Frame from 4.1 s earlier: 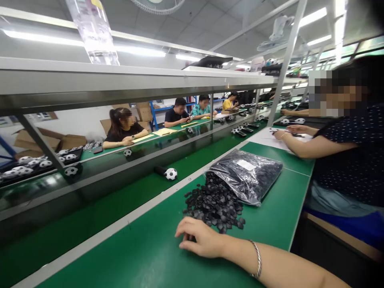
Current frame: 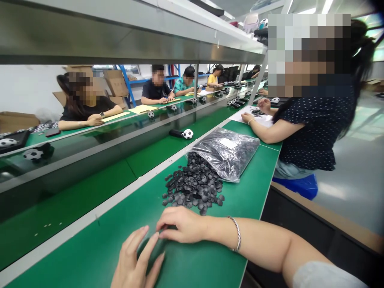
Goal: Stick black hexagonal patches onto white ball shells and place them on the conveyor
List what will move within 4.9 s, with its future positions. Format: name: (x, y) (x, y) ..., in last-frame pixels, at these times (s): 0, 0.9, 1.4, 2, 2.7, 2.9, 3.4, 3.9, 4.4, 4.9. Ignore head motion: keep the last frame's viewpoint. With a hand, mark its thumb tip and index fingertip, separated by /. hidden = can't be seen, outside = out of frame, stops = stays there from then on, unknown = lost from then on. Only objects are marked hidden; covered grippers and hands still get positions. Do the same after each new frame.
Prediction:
clear plastic bag of black patches: (227, 152) (230, 146) (242, 140) (241, 144) (211, 156) stops
pile of black hexagonal patches: (193, 186) (197, 182) (198, 176) (204, 187) (201, 179) (200, 179) (196, 184) (194, 181) (201, 178) (201, 178)
left hand: (155, 250)/(157, 236) (205, 204)/(207, 192) (220, 178)/(220, 170) (228, 162)/(222, 156) (208, 193)/(204, 176) (202, 206)/(199, 185) (174, 252)/(166, 222) stops
right hand: (159, 239)/(156, 233) (221, 170)/(220, 171) (233, 147)/(232, 153) (232, 160)/(232, 162) unknown

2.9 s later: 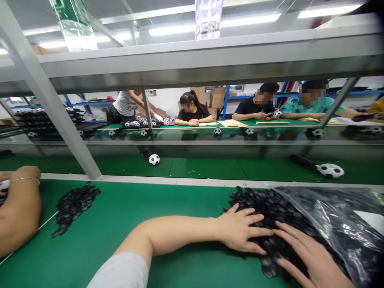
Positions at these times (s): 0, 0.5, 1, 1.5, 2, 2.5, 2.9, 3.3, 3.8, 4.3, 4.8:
pile of black hexagonal patches: (279, 228) (268, 230) (266, 224) (282, 229) stops
left hand: (268, 257)/(274, 233) (216, 259)/(219, 229) (217, 260)/(219, 229) (216, 259)/(219, 229) (214, 258)/(218, 229) (213, 255)/(218, 229) (214, 255)/(218, 229) (213, 254)/(218, 228) stops
right hand: (279, 260)/(275, 234) (232, 195)/(235, 185) (234, 201)/(233, 198) (233, 210)/(232, 211) (231, 211)/(226, 213) (227, 216)/(220, 216) (225, 216)/(219, 216) (225, 219)/(218, 217) stops

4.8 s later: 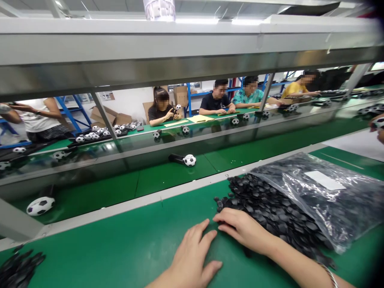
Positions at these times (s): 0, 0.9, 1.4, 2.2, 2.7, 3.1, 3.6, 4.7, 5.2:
right hand: (221, 225)/(214, 223) (220, 223)/(214, 221) (227, 231)/(223, 223) (219, 231)/(215, 229) stops

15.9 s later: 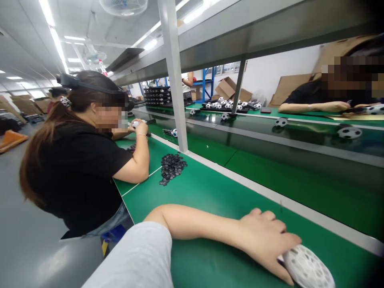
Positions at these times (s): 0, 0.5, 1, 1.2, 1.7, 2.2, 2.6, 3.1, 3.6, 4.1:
white ball shell with black handle: (307, 268) (321, 266) (341, 281) (346, 281) (349, 283) (348, 282) (322, 267) (324, 272) (331, 274) (336, 273)
black hexagonal patch: hidden hidden outside outside (354, 287) (320, 269) (299, 258) (299, 259) (303, 260) (305, 260)
left hand: (301, 283)/(300, 244) (314, 280)/(304, 245) outside/(335, 265) outside/(338, 262) outside/(346, 262) outside/(346, 265) (291, 242)/(337, 256) (289, 240)/(342, 263) outside/(348, 261) outside/(347, 262)

